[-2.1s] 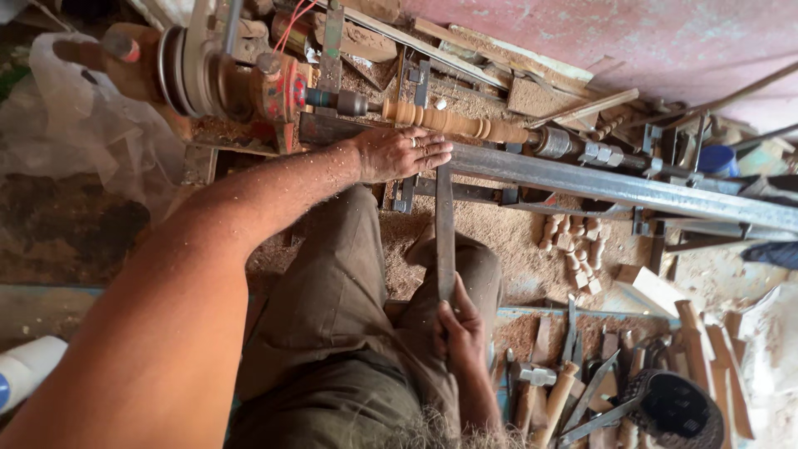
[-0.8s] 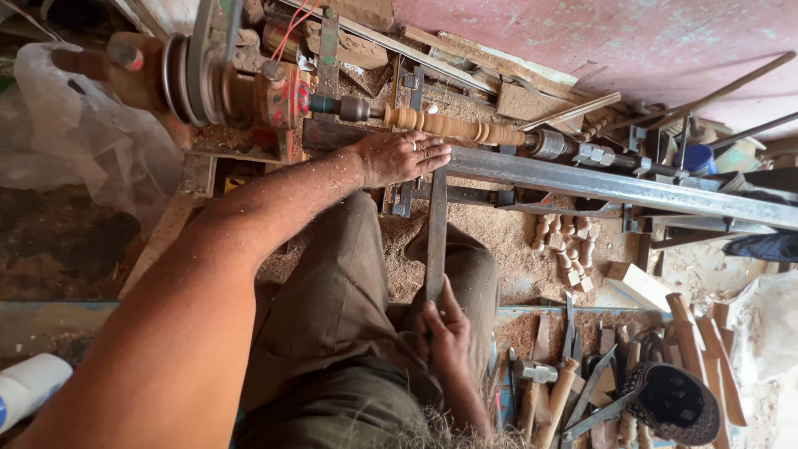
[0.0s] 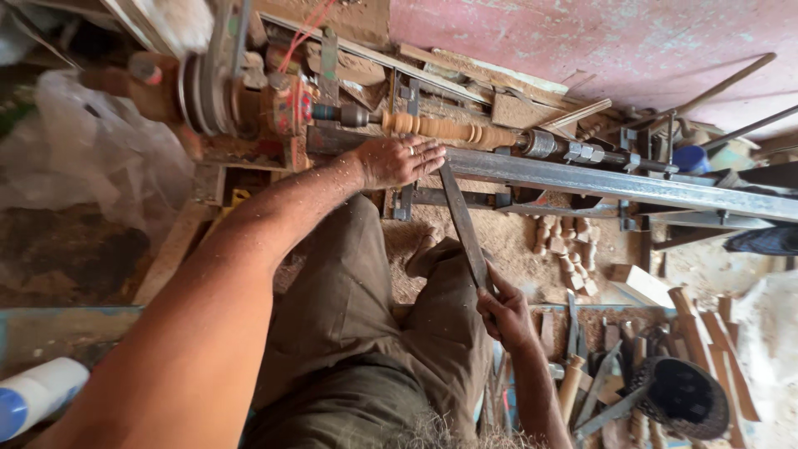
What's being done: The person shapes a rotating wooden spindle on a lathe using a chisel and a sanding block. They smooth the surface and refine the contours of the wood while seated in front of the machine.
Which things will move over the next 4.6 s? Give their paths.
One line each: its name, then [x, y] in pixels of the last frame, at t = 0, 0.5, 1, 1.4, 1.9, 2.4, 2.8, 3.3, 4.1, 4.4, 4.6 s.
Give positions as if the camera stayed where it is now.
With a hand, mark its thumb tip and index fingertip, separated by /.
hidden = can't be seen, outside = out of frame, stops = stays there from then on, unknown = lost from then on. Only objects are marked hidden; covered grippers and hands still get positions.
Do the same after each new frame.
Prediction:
long flat steel chisel: [466, 234] [438, 236] [457, 227] [424, 229] [424, 234] [403, 232] [425, 224] [418, 223] [418, 222] [408, 225] [409, 223]
left hand: [420, 163]/[443, 158] [414, 163]/[435, 158] [407, 155]/[430, 155] [405, 154]/[422, 152] [406, 150]/[427, 153] [380, 153]/[409, 153] [381, 150]/[408, 146] [378, 148]/[405, 146] [377, 148]/[410, 146] stops
right hand: [482, 293]/[485, 264] [439, 294]/[451, 263] [478, 282]/[482, 252] [421, 293]/[434, 262] [422, 300]/[439, 270] [400, 297]/[416, 265] [441, 284]/[448, 252] [428, 288]/[439, 256] [424, 288]/[436, 257] [401, 289]/[419, 260] [403, 291]/[420, 261]

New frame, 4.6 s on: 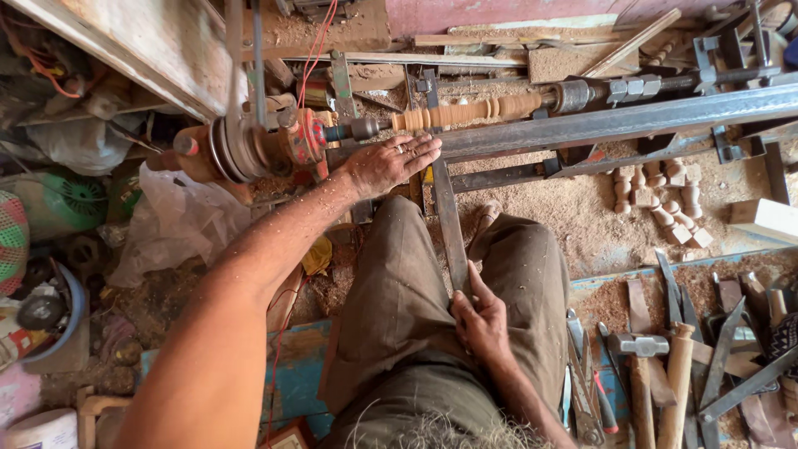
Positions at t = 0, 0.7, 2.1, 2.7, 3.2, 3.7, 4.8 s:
long flat steel chisel: [450, 227] [466, 224] [474, 222] [489, 214] [493, 211] [460, 228] [437, 237]
left hand: [404, 158]/[439, 150] [403, 158]/[439, 150] [418, 158]/[448, 148] [422, 159]/[450, 146] [422, 154]/[449, 143] [424, 163]/[439, 153] [411, 166]/[425, 157]
right hand: [458, 296]/[470, 262] [485, 289]/[492, 254] [492, 289]/[499, 255] [520, 278]/[519, 245] [530, 280]/[530, 247] [471, 303]/[481, 267] [437, 307]/[453, 274]

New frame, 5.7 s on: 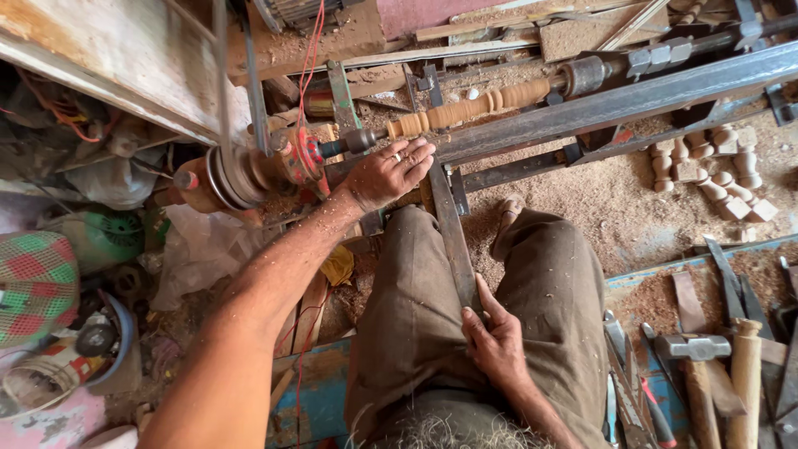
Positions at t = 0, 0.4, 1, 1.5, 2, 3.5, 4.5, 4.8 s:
long flat steel chisel: [454, 239] [453, 235] [452, 237] [445, 237] [443, 239] [644, 407] [642, 364] [642, 364]
left hand: [417, 166]/[428, 157] [417, 162]/[427, 153] [418, 164]/[424, 156] [416, 162]/[423, 155] [415, 160]/[422, 152] [427, 144]/[432, 146] [468, 252]/[471, 242] [471, 254]/[471, 242]
right hand: [465, 313]/[477, 276] [468, 311]/[478, 273] [465, 314]/[479, 275] [453, 314]/[468, 275] [448, 312]/[463, 275] outside [621, 436]/[644, 440] [620, 429]/[659, 442]

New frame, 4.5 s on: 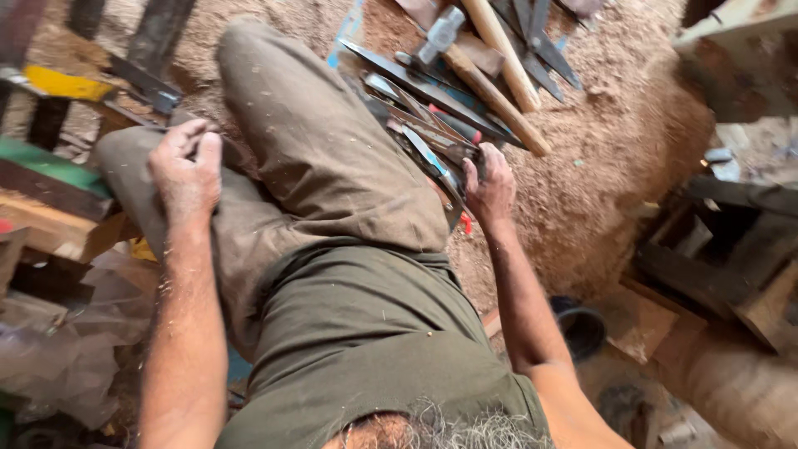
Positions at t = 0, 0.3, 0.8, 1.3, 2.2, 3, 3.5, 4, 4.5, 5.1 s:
wide chisel with red and black handle: [446, 120] [446, 120] [410, 125] [418, 117] [270, 149] [51, 134] [44, 133] [49, 127] [29, 130] [28, 139]
left hand: [212, 135]/[205, 122] [214, 134]/[206, 121] [220, 136]/[210, 123] [216, 128]/[214, 113] [193, 119]/[170, 98] outside [7, 119]/outside [12, 118]/outside [5, 116]/outside [14, 122]/outside
right hand: [466, 157]/[480, 145] [462, 153]/[489, 135] [429, 158]/[441, 141] [435, 143]/[418, 136] [327, 158]/[303, 128] [105, 145]/[71, 95] [104, 147]/[73, 98] [105, 142]/[80, 93] [97, 146]/[70, 95] [100, 158]/[72, 108]

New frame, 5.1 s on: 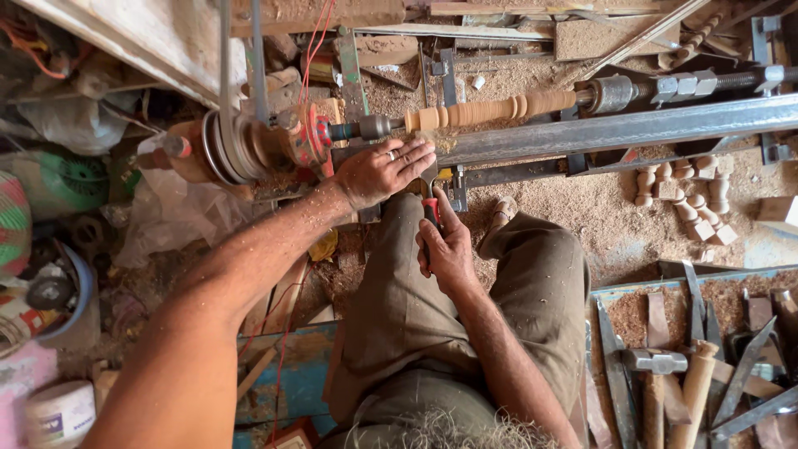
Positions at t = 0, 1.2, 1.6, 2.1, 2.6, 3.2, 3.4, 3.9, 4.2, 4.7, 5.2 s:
wide chisel with red and black handle: [430, 203] [439, 200] [454, 199] [454, 200] [461, 198] [472, 197] [476, 198] [488, 196] [496, 195] [504, 192] [513, 187]
left hand: [409, 168]/[432, 154] [407, 170]/[444, 151] [423, 169]/[459, 151] [423, 167]/[460, 149] [428, 165]/[468, 145] [434, 164]/[477, 145] [432, 163]/[479, 146] [445, 165]/[490, 143] [451, 161]/[496, 143] [469, 161]/[504, 136] [470, 153]/[517, 141]
right hand: [423, 225]/[437, 189] [433, 220]/[446, 186] [447, 219]/[461, 187] [447, 217]/[462, 187] [456, 217]/[469, 184] [469, 218]/[481, 186] [473, 217]/[484, 185] [485, 215]/[495, 184] [493, 214]/[502, 182] [503, 211]/[510, 180] [511, 207]/[518, 175]

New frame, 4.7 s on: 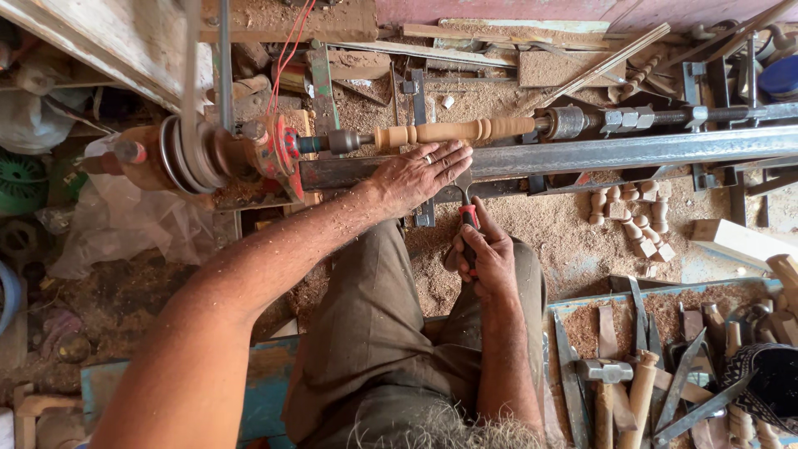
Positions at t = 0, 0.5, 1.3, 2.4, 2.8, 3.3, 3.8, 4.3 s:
wide chisel with red and black handle: [468, 211] [476, 207] [442, 214] [401, 216] [395, 216] [461, 233] [488, 213] [449, 206]
left hand: [436, 180]/[468, 158] [436, 172]/[480, 163] [440, 186]/[443, 176] [417, 188]/[414, 179] [412, 184]/[413, 176] [425, 200]/[463, 186] [465, 176]/[484, 168] [465, 171]/[467, 162]
right hand: [467, 229]/[474, 199] [474, 226]/[481, 195] [436, 234]/[446, 200] [385, 226]/[412, 200] [376, 223]/[407, 198] [458, 247]/[461, 222] [483, 227]/[492, 198] [435, 217]/[457, 194]

